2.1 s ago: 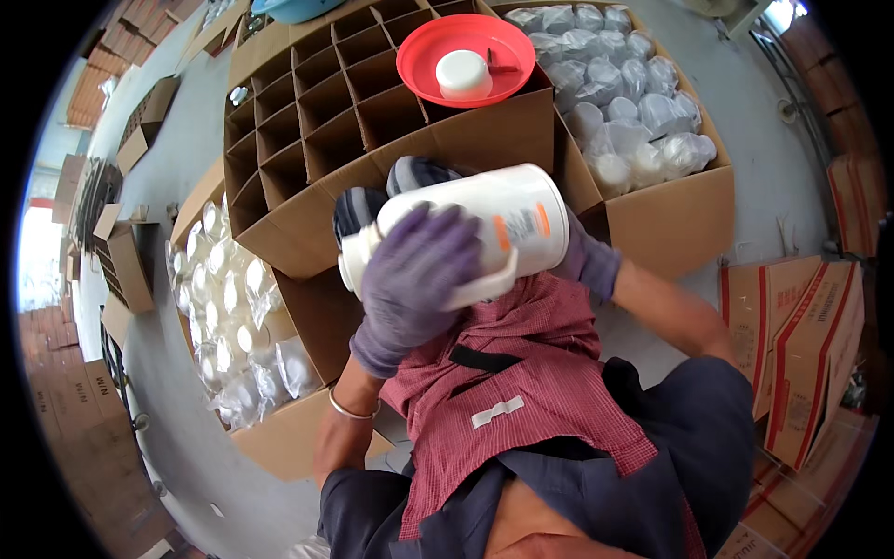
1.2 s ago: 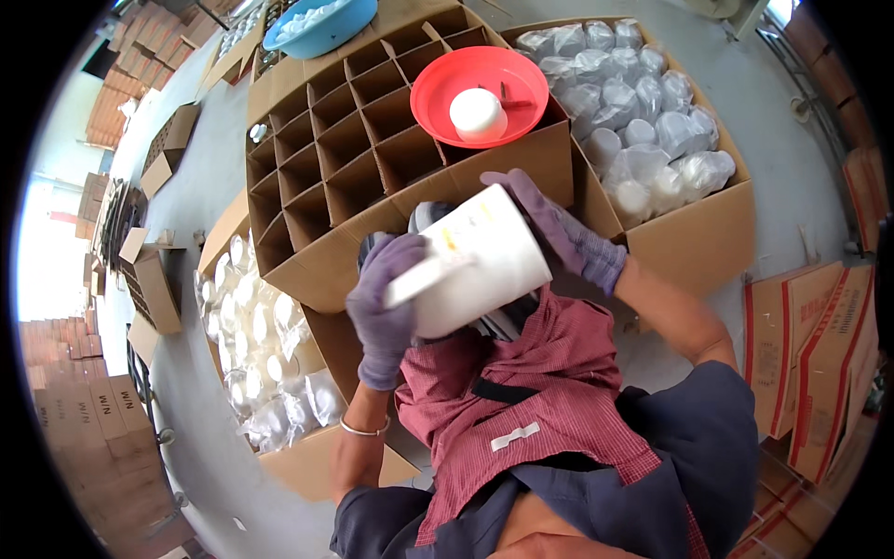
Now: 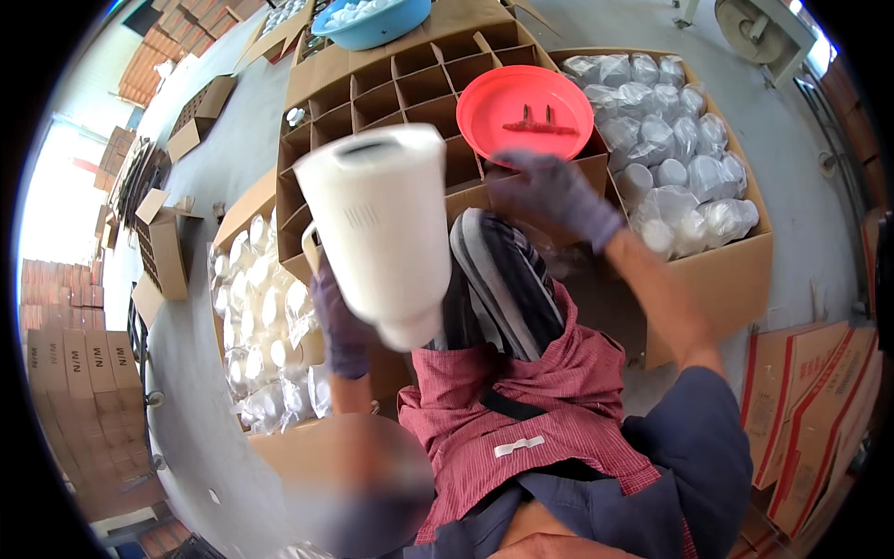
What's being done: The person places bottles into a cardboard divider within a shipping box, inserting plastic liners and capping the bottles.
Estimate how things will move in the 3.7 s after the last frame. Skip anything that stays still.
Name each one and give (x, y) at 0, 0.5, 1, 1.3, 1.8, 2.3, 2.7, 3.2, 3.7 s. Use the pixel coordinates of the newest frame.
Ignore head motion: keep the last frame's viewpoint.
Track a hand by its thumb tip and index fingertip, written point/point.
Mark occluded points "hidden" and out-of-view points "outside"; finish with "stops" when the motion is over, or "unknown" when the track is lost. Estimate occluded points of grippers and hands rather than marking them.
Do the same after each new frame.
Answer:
cream thermos jug with handle: (380, 231) (409, 311) (416, 315) (419, 319) (410, 290) (406, 285) (408, 312) (496, 360) (496, 360)
cream cup cap: (409, 326) hidden hidden hidden hidden hidden hidden (475, 288) (475, 288)
red two-pronged wrench: (539, 126) (489, 141) (477, 299) (480, 308) (496, 253) (485, 290) (523, 178) (536, 123) hidden
clear plastic bag: hidden hidden hidden hidden hidden hidden hidden (292, 316) (250, 334)
left hand: (348, 266)/(351, 246) (367, 299)/(369, 286) (390, 288)/(399, 282) (390, 283)/(400, 288) (342, 277)/(341, 271) (339, 261)/(347, 248) (352, 273)/(346, 256) (313, 315)/(297, 299) (263, 319)/(258, 307)
right hand: (497, 193)/(494, 175) (476, 162)/(475, 155) (476, 282)/(466, 280) (482, 294)/(472, 287) (489, 244)/(486, 255) (482, 282)/(473, 273) (529, 191)/(523, 177) (547, 118)/(534, 103) (457, 155)/(431, 139)

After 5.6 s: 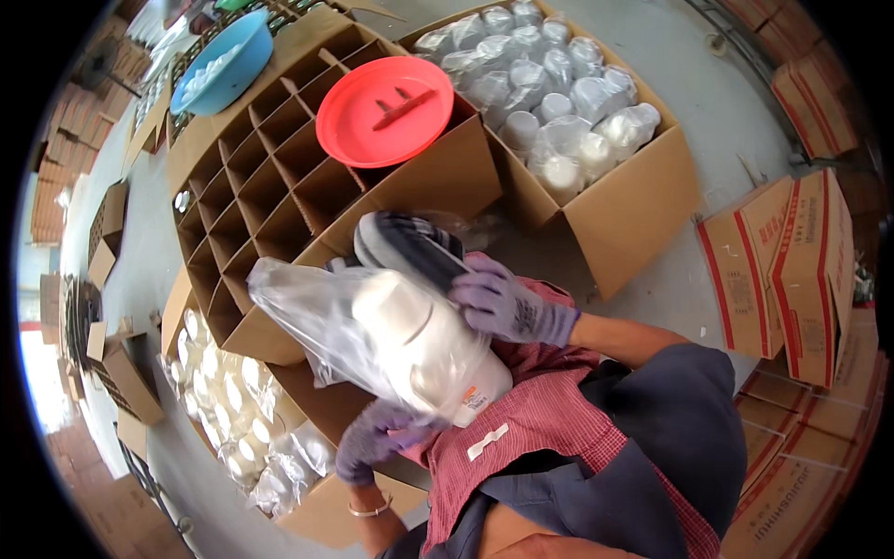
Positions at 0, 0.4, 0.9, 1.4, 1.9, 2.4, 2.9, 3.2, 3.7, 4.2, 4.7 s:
cream thermos jug with handle: (444, 363) (429, 368) (415, 379) (418, 287) (519, 105) (528, 107) (528, 107) (502, 132) (511, 152) (522, 141) (522, 141)
cream cup cap: (388, 303) (376, 309) (345, 339) (308, 222) (521, 88) (531, 90) (502, 109) (492, 116) (502, 142) (515, 130) (515, 130)
clear plastic bag: (349, 324) (427, 358) (411, 372) (411, 278) (521, 107) (529, 107) (529, 107) (502, 132) (510, 150) (521, 138) (521, 138)
white thermos jug with handle: (518, 148) (518, 148) (508, 145) (524, 122) (688, 122) (442, 209) (323, 298) (414, 358) (400, 346) (418, 354) (441, 350)
white cup cap: (520, 129) (520, 129) (514, 130) (531, 89) (725, 165) (531, 293) (424, 116) (367, 110) stops
white round base with black plug: hidden hidden hidden hidden hidden hidden hidden (394, 334) (376, 335) (396, 304) (446, 299)
left hand: (419, 436)/(425, 420) (392, 397)/(394, 400) (376, 442)/(380, 433) (352, 365)/(358, 345) (526, 147)/(521, 152) (384, 243)/(369, 219) (240, 326)/(256, 295) (352, 334)/(380, 338) (331, 330)/(357, 305) (335, 329)/(362, 311) (389, 296)/(400, 264)
right hand: (476, 328)/(472, 320) (531, 373)/(527, 369) (507, 161)/(505, 159) (521, 131)/(516, 135) (690, 182)/(684, 167) (565, 253)/(532, 223) (435, 148)/(433, 86) (485, 72)/(483, 71) (505, 164)/(502, 161) (427, 280)/(416, 284) (436, 283)/(419, 243)

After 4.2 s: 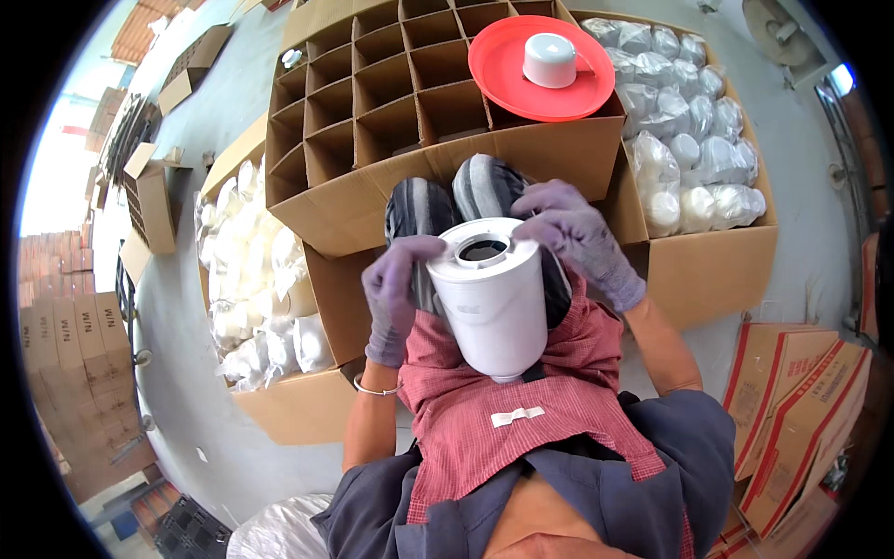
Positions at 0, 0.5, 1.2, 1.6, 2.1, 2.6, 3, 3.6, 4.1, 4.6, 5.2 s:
white thermos jug with handle: (493, 307) (521, 314) (516, 376) (525, 304) (497, 309) (553, 308) (484, 324) (478, 278) (481, 295) (505, 313) (493, 279)
white round base with black plug: (483, 249) (533, 269) (543, 356) (554, 259) (514, 267) (610, 283) (508, 264) (501, 211) (422, 215) (395, 60) (400, 72)
left hand: (412, 244)/(442, 239) (484, 238)/(504, 214) (513, 324)/(529, 318) (463, 265)/(459, 242) (471, 254)/(471, 227) (502, 337)/(512, 294) (426, 300)/(447, 282) (431, 272)/(444, 266) (504, 298)/(520, 292) (508, 307)/(528, 304) (386, 323)/(414, 327)
right hand: (526, 242)/(512, 240) (537, 249)/(531, 204) (555, 398)/(510, 344) (510, 268)/(514, 205) (521, 310)/(506, 252) (614, 296)/(587, 242) (631, 312)/(593, 231) (543, 285)/(503, 205) (450, 235)/(434, 222) (406, 99)/(396, 80) (291, 69)/(285, 57)

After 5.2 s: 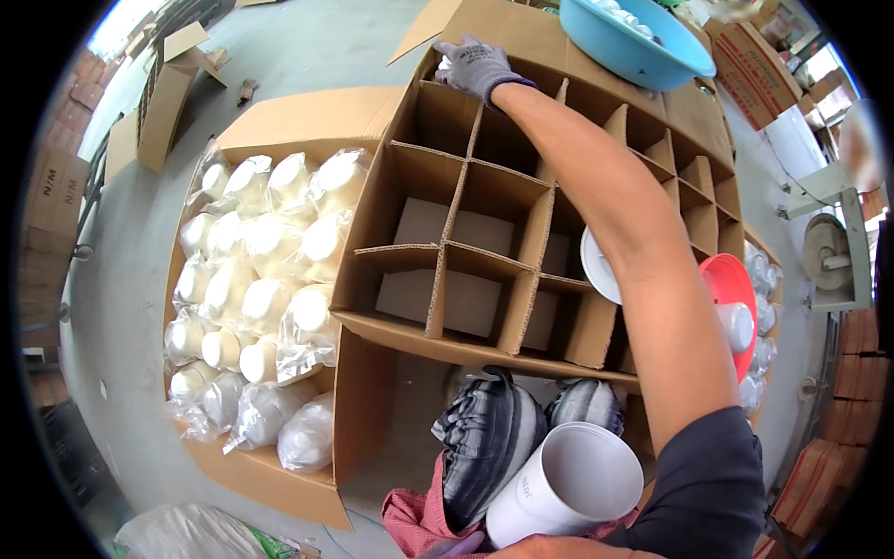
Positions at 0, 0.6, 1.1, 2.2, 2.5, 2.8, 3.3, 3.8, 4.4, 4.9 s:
white thermos jug with handle: (563, 489) (545, 489) (545, 489) (508, 536) (536, 511) (535, 523) (554, 496) (558, 540) (555, 524) (560, 530)
white round base with black plug: (603, 263) (603, 263) (603, 263) (603, 263) (603, 263) (603, 263) (603, 263) (603, 263) (603, 263) (637, 259)
silver glass vacuum liner: (447, 70) (552, 174) (602, 502) outside (606, 527) (599, 537) (592, 548) (586, 556) (574, 530) (570, 538)
left hand: (444, 501)/(464, 503) (397, 203)/(482, 156) (593, 495)/(601, 393) (496, 504)/(500, 466) (494, 492)/(498, 457) (503, 486)/(509, 454) (471, 470)/(484, 436) (554, 547)/(586, 513) (546, 531)/(559, 506) (600, 490)/(616, 449)
right hand: (442, 73)/(441, 49) (627, 209)/(672, 112) (646, 517)/(662, 467) outside outside/(693, 557) outside (624, 546)/(665, 491) (593, 532)/(587, 504) (579, 509)/(553, 472) (667, 278)/(675, 260)

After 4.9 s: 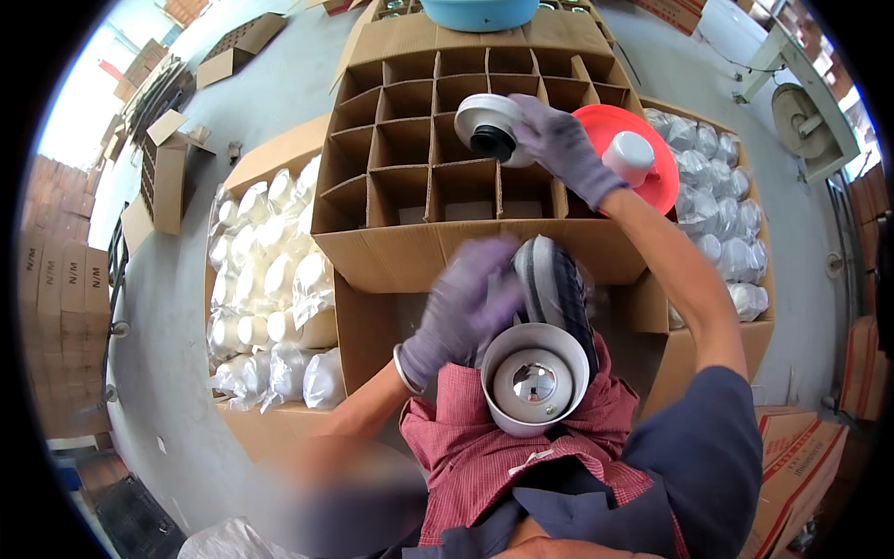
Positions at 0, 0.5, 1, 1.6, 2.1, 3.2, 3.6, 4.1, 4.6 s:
white thermos jug with handle: (534, 380) (534, 380) (534, 380) (534, 380) (534, 380) (530, 409) (533, 407) (538, 416) (541, 423)
white round base with black plug: (496, 129) (556, 218) (547, 216) (535, 228) (540, 236) (533, 378) (537, 367) (602, 412) (601, 422)
left hand: (522, 298)/(524, 259) (550, 244)/(547, 201) (541, 244)/(536, 223) (501, 225)/(541, 239) (526, 267)/(525, 214) (497, 426)/(513, 359) (508, 401)/(512, 356) (513, 389)/(513, 369) (518, 413)/(530, 386)
right hand: (519, 128)/(519, 114) (560, 203)/(577, 187) (561, 246)/(579, 201) (555, 257)/(574, 211) (546, 222)/(563, 212) (540, 369)/(543, 325) (544, 353)/(516, 330) (602, 426)/(617, 382) (611, 402)/(611, 376)

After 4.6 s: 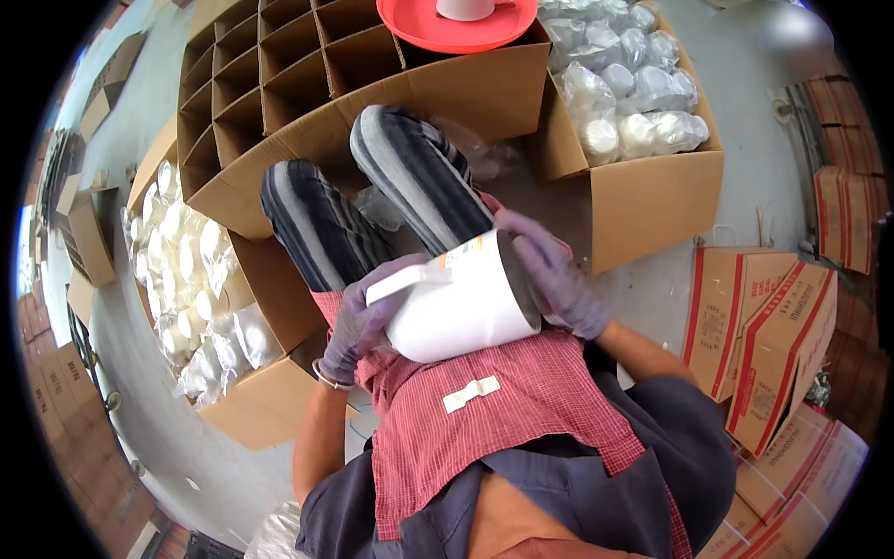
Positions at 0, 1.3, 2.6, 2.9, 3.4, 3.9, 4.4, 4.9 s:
white thermos jug with handle: (455, 300) (481, 272) (464, 223) (474, 212) (500, 275) (460, 370) (456, 295) (461, 212)
white round base with black plug: (517, 279) (554, 252) (541, 178) (548, 183) (543, 220) (483, 351) (518, 261) (544, 185)
left hand: (407, 294)/(421, 261) (403, 277)/(424, 248) (394, 192)/(415, 183) (407, 198)/(420, 178) (428, 265)/(451, 255) (435, 289)/(441, 268) (399, 246)/(421, 250) (410, 206)/(415, 181)
right hand: (523, 253)/(513, 222) (557, 283)/(541, 181) (548, 164)/(503, 117) (525, 145)/(493, 117) (510, 196)/(485, 196) (513, 425)/(408, 372) (535, 313)/(461, 214) (530, 139)/(495, 127)

